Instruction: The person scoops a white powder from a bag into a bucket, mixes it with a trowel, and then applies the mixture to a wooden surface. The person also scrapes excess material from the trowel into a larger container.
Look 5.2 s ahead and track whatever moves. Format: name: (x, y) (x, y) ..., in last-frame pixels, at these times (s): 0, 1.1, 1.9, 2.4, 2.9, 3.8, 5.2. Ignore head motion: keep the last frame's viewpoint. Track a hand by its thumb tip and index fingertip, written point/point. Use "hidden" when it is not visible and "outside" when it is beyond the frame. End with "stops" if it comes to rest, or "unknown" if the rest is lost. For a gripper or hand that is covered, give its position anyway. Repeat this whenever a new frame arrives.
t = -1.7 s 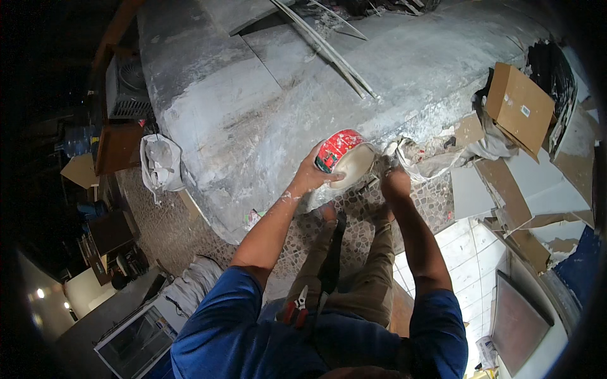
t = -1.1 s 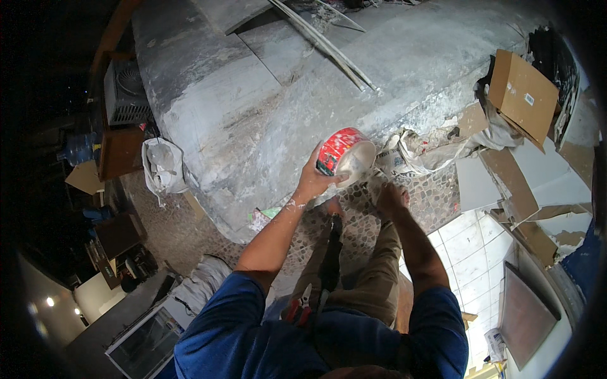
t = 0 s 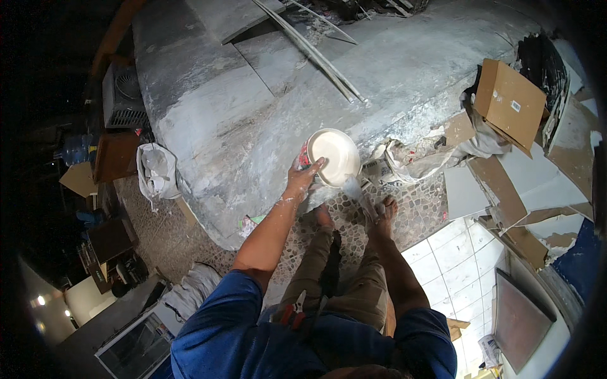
small white plastic tub with red and green label: (330, 157) (357, 134) (330, 159) (329, 161) (326, 162) (332, 166) (342, 168)
metal putty knife: (358, 194) (390, 168) (354, 173) (336, 170) (328, 172) (331, 170) (341, 185)
left hand: (323, 160)/(308, 152) (351, 151)/(332, 126) (313, 160)/(302, 148) (307, 156)/(301, 148) (307, 158)/(301, 150) (307, 161)/(307, 157) (329, 183)/(329, 178)
right hand: (370, 216)/(371, 203) (395, 197)/(396, 184) (358, 198)/(364, 183) (336, 192)/(343, 188) (331, 187)/(333, 189) (332, 188)/(336, 187) (338, 202)/(341, 206)

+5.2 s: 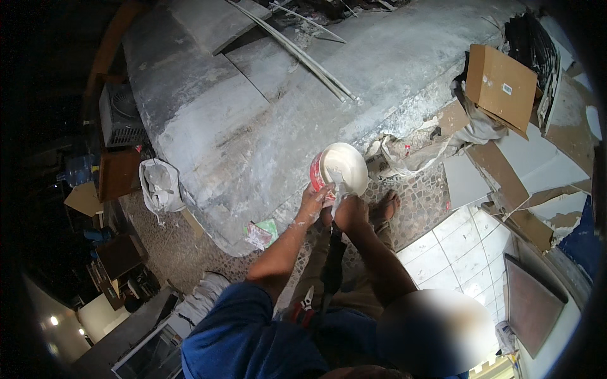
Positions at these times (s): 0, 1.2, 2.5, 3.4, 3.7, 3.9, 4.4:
small white plastic tub with red and green label: (340, 171) (341, 172) (334, 169) (327, 157) (326, 154) (321, 154) (352, 143)
metal putty knife: (340, 189) (341, 176) (353, 188) (357, 166) (358, 182) (379, 188) (394, 159)
left hand: (328, 187)/(328, 182) (329, 186)/(330, 184) (323, 185)/(319, 174) (308, 160)/(299, 152) (310, 150)/(303, 141) (304, 151)/(295, 142) (340, 144)/(324, 120)
right hand: (338, 205)/(342, 208) (342, 196)/(344, 185) (357, 201)/(360, 194) (367, 195)/(370, 182) (375, 199)/(381, 190) (388, 204)/(386, 196) (393, 168)/(395, 166)

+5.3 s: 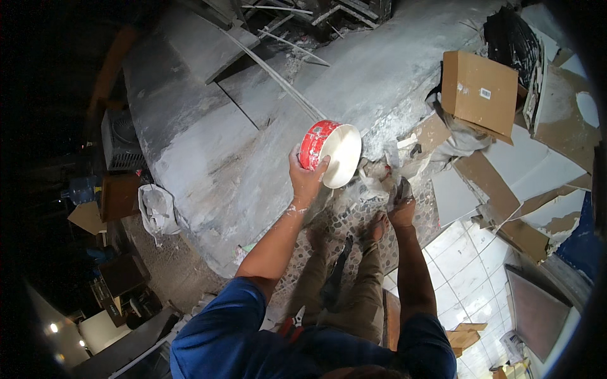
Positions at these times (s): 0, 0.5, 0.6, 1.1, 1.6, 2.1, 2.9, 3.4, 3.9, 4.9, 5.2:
small white plastic tub with red and green label: (331, 153) (315, 178) (309, 180) (312, 179) (301, 177) (298, 173) (300, 180) (303, 193) (306, 182) stops
metal putty knife: (396, 167) (343, 198) (335, 206) (354, 203) (335, 194) (335, 214) (377, 190) (345, 199) (349, 194) (326, 201) (330, 195)
left hand: (325, 159)/(303, 146) (313, 193)/(297, 172) (309, 194)/(293, 175) (312, 189)/(294, 170) (294, 179)/(281, 167) (289, 172)/(279, 163) (292, 186)/(275, 173) (295, 196)/(275, 175) (305, 204)/(291, 183) (299, 207)/(290, 184) (300, 207)/(291, 184)
right hand: (389, 196)/(395, 187) (357, 219)/(358, 213) (350, 223)/(354, 214) (352, 228)/(363, 213) (344, 222)/(347, 209) (348, 232)/(345, 217) (376, 212)/(378, 203) (355, 210)/(356, 202) (348, 205)/(354, 204) (344, 207)/(348, 205) (341, 208)/(345, 205)

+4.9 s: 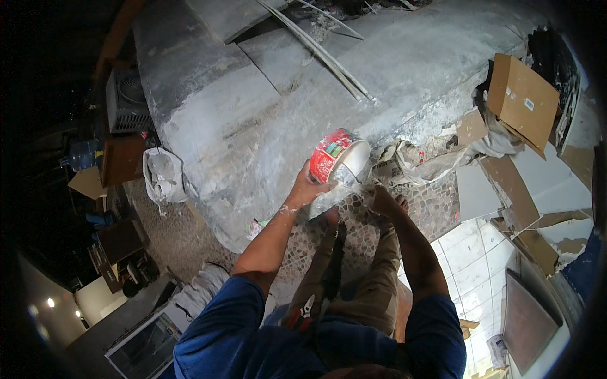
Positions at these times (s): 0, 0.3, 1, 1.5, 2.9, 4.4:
metal putty knife: (358, 180) (362, 175) (361, 186) (389, 177) (387, 201) (369, 169)
left hand: (334, 185)/(325, 159) (335, 186)/(326, 159) (335, 186)/(325, 160) (336, 185)/(327, 156) (327, 154)/(319, 144) (340, 166)/(328, 141)
right hand: (377, 189)/(381, 188) (374, 190)/(376, 187) (367, 206)/(368, 193) (387, 188)/(393, 183) (400, 214)/(400, 201) (375, 188)/(378, 177)

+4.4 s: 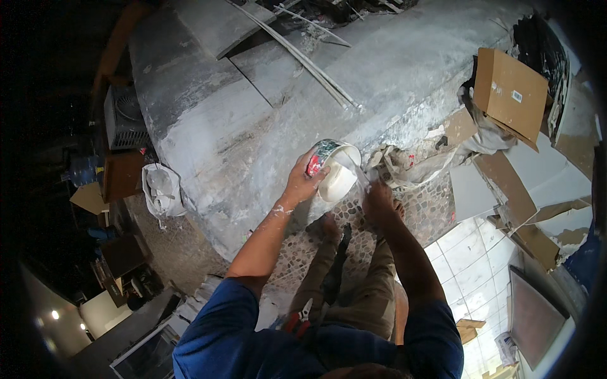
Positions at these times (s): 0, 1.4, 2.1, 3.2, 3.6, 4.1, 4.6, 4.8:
metal putty knife: (357, 171) (355, 173) (362, 180) (362, 175) (348, 205) (363, 169) (361, 172) (360, 191)
right hand: (364, 190)/(366, 179) (364, 192)/(365, 190) (366, 197)/(368, 191) (366, 194)/(367, 187) (354, 214)/(356, 213) (367, 189)/(370, 190) (365, 190)/(369, 189) (370, 202)/(371, 202)

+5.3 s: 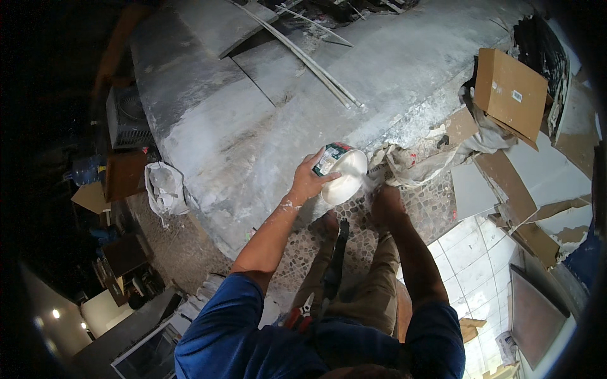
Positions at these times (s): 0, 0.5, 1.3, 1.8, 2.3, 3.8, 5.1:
metal putty knife: (376, 177) (357, 205) (366, 193) (366, 201) (355, 198) (353, 194) (372, 173)
left hand: (336, 176)/(323, 148) (345, 181)/(330, 150) (339, 185)/(325, 152) (336, 189)/(322, 158) (336, 198)/(316, 164) (323, 182)/(323, 147) (339, 179)/(344, 146)
right hand: (374, 199)/(374, 197) (365, 218)/(367, 213) (363, 206)/(367, 197) (364, 225)/(369, 209) (360, 220)/(365, 206) (362, 207)/(366, 201) (376, 195)/(378, 192)

